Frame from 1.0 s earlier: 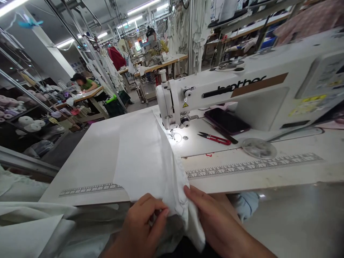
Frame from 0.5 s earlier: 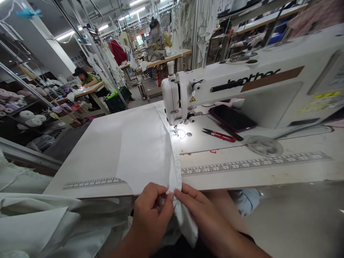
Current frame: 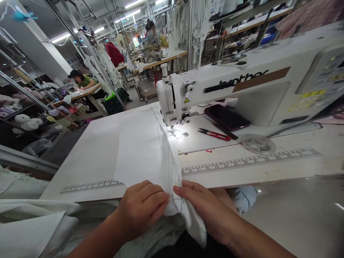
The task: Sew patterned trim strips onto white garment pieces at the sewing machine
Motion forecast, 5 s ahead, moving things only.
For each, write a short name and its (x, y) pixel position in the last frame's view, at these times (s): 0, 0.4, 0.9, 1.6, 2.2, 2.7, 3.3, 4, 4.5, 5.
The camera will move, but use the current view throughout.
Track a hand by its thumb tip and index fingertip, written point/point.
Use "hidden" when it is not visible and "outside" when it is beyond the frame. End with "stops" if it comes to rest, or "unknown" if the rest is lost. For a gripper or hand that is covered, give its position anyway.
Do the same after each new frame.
white garment with patterned trim: (152, 165) (151, 160) (151, 157) (152, 153) (155, 153) (150, 156) (146, 153) (155, 173) (157, 163) (152, 153)
left hand: (165, 199)/(170, 198) (171, 193)/(173, 199) (176, 189)/(172, 186) (188, 164)/(188, 173) (206, 185)/(203, 192) (184, 169)/(177, 149) (178, 149)/(179, 145) (175, 153)/(175, 148) (169, 142)/(170, 136) (179, 174)/(182, 164)
right hand: (172, 186)/(165, 188) (171, 185)/(165, 191) (173, 190)/(164, 190) (193, 163)/(192, 153) (217, 193)/(204, 185) (203, 197)/(193, 195) (185, 201)/(183, 198) (201, 198)/(196, 197) (192, 184)/(188, 183) (198, 191)/(187, 177)

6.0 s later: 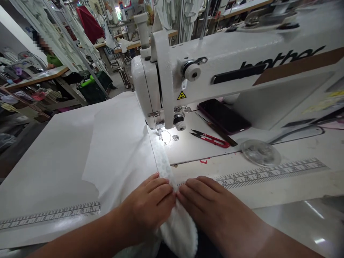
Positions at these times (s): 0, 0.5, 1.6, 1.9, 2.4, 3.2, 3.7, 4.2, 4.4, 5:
white garment with patterned trim: (132, 166) (133, 147) (137, 163) (138, 163) (135, 165) (126, 155) (127, 156) (138, 165) (138, 167) (141, 173)
left hand: (170, 202)/(177, 199) (161, 168)/(169, 164) (155, 141)/(156, 143) (155, 140)/(155, 143) (153, 141)/(159, 139) (157, 155)/(159, 152) (158, 156)/(161, 150) (127, 210)/(128, 215) outside/(114, 236) outside/(171, 251)
right hand: (185, 213)/(177, 197) (175, 171)/(170, 168) (175, 152)/(169, 153) (174, 153)/(171, 156) (170, 162)/(161, 159) (166, 152)/(158, 149) (173, 154)/(161, 147) (173, 154)/(167, 153) (171, 156)/(168, 157) (184, 165)/(187, 172)

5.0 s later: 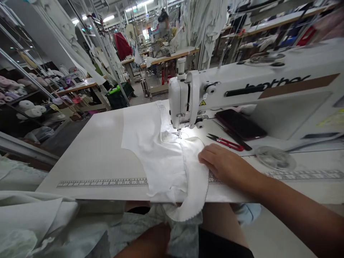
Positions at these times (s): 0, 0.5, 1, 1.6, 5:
white garment with patterned trim: (164, 161) (165, 149) (168, 161) (163, 151) (170, 155)
left hand: (181, 250)/(185, 230) (168, 162)/(172, 166) (178, 144)/(179, 144) (181, 156)/(178, 162) (173, 136)/(176, 138)
right hand: (202, 159)/(204, 165) (218, 144)/(209, 141) (191, 145)/(192, 150) (191, 139)/(187, 143) unknown

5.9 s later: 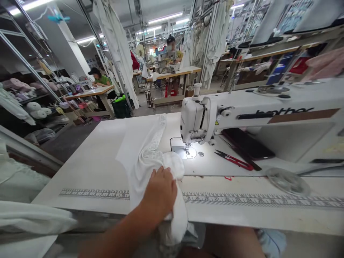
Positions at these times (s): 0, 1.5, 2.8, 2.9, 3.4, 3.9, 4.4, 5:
white garment with patterned trim: (150, 163) (153, 185) (144, 200) (148, 202) (153, 207) (160, 204) (147, 202) (142, 183)
left hand: (180, 184)/(176, 180) (100, 122)/(97, 120) (151, 153)/(157, 176) (155, 153)/(163, 171) (169, 186)/(172, 162) (169, 181)/(171, 178) (161, 164)/(165, 167) (157, 199)/(160, 199)

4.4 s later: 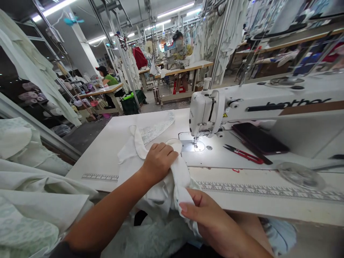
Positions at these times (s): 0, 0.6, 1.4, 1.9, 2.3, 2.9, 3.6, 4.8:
white garment with patterned trim: (159, 183) (154, 167) (155, 168) (156, 164) (152, 164) (161, 177) (157, 166) (140, 144)
left hand: (171, 153)/(174, 156) (167, 181)/(170, 181) (164, 193)/(169, 193) (165, 189)/(164, 191) (185, 176)/(185, 174) (166, 167)/(175, 168) (191, 207)/(168, 176) (186, 159)/(188, 152)
right hand: (182, 203)/(181, 209) (173, 178)/(171, 185) (169, 184)/(166, 188) (171, 192)/(182, 204) (187, 180)/(186, 182) (192, 185)/(191, 170) (181, 134)/(178, 133) (195, 178)/(190, 167)

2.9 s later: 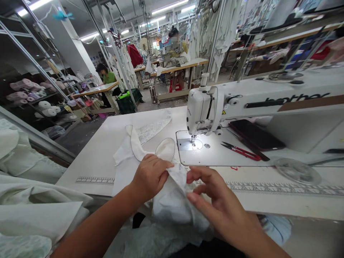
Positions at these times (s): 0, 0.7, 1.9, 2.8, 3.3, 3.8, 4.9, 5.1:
white garment with patterned trim: (159, 179) (154, 168) (137, 145) (146, 137) (144, 137) (149, 136) (146, 136) (146, 136)
left hand: (164, 168)/(173, 169) (191, 210)/(166, 178) (184, 159)/(186, 152) (192, 152)/(192, 154) (191, 148)/(189, 152) (190, 148)/(191, 151) (200, 149)/(192, 146) (194, 144)/(191, 147)
right hand: (192, 187)/(189, 171) (179, 134)/(175, 133) (193, 178)/(188, 167) (200, 164)/(196, 150) (199, 160)/(196, 152) (200, 158)/(195, 149) (205, 146)/(202, 148) (204, 145)/(202, 148)

